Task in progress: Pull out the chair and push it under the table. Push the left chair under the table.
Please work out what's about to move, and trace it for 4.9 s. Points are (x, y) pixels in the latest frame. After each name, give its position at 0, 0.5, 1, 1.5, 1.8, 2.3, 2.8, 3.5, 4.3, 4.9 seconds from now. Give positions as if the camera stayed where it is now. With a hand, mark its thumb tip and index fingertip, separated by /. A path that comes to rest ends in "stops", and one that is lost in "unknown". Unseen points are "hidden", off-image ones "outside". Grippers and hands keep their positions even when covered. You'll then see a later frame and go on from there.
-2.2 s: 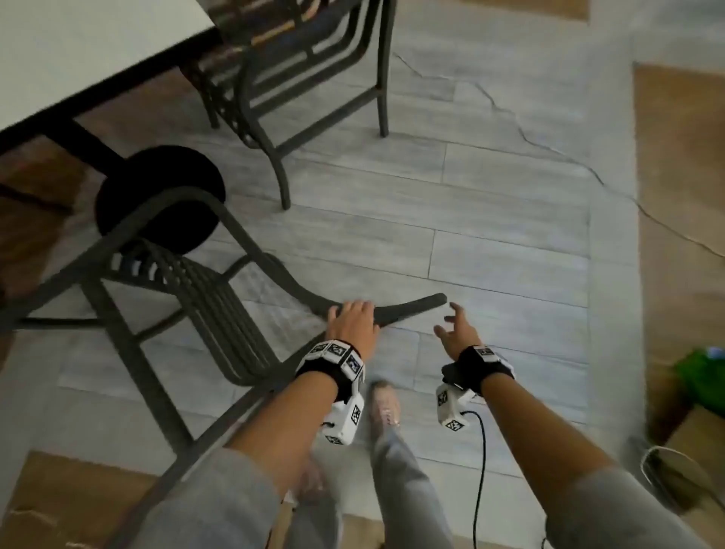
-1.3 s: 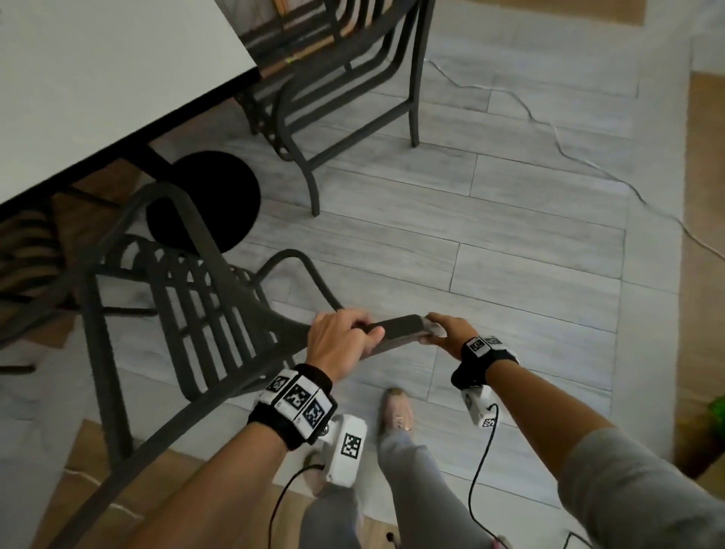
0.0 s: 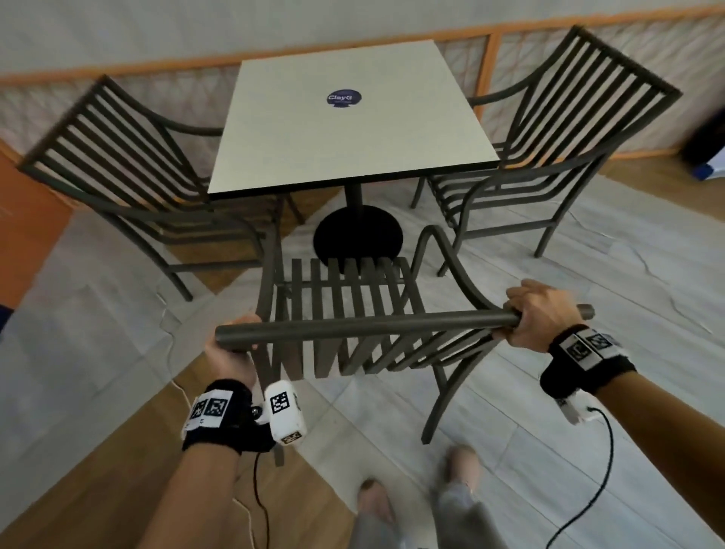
dark slatted metal armchair: (362, 326) (359, 329) (366, 335) (368, 327) (364, 297) (363, 270) (354, 264) (351, 272) stops
dark slatted metal armchair: (159, 192) (159, 192) (159, 192) (159, 192) (159, 192) (159, 192) (159, 192) (159, 192) (140, 166) (145, 161)
left hand: (223, 316)/(250, 324) (229, 357)/(236, 341) (243, 382)/(242, 358) (250, 371)/(257, 357) (252, 326)/(256, 316) (257, 278)/(265, 264) (255, 273)/(253, 269) (105, 283)/(102, 256) (131, 215)/(131, 197) (143, 211)/(147, 208)
right hand: (496, 332)/(510, 326) (460, 335)/(470, 334) (465, 368)/(470, 370) (452, 354)/(445, 350) (435, 310)/(439, 310) (426, 269)/(429, 265) (403, 269)/(396, 260) (125, 244)/(128, 237) (197, 219)/(192, 206) (217, 214)/(219, 210)

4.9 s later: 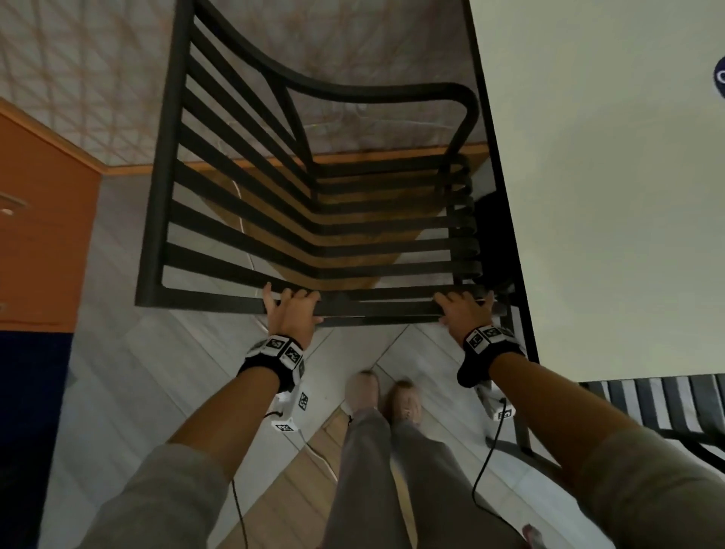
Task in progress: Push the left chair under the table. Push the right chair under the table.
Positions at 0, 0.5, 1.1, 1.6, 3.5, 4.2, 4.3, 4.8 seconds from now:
dark slatted metal armchair: (312, 215) (320, 214) (323, 216) (308, 233) stops
left hand: (317, 314)/(317, 303) (331, 322)/(333, 308) (340, 342)/(345, 308) unknown
right hand: (443, 318)/(436, 300) (458, 333)/(451, 297) (442, 336)/(432, 307) unknown

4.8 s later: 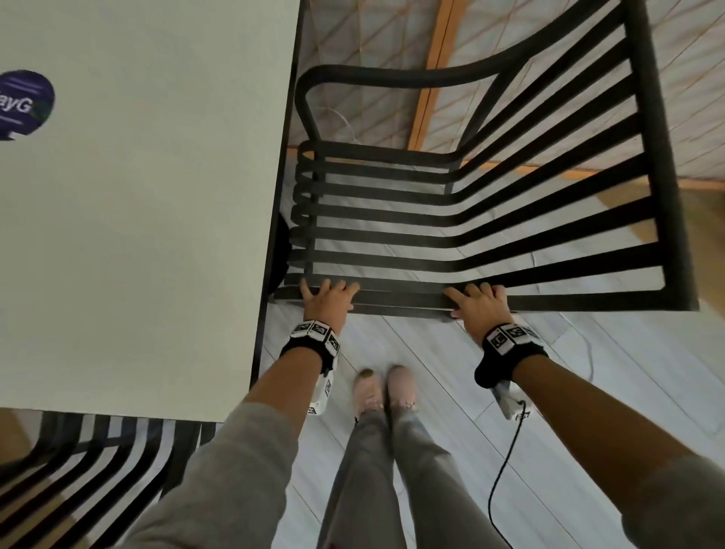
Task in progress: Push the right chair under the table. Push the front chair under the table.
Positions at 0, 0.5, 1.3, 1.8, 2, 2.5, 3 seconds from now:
dark slatted metal armchair: (91, 475) (91, 475) (91, 475) (91, 475) (91, 475) (89, 437) (106, 434)
dark slatted metal armchair: (464, 198) (458, 202) (459, 198) (453, 212) stops
left hand: (343, 305)/(354, 287) (342, 314)/(352, 296) (318, 376)/(335, 330) outside outside outside outside
right hand: (453, 308)/(448, 287) (452, 316)/(443, 294) (438, 353)/(428, 317) (356, 532)/(342, 481) outside outside outside

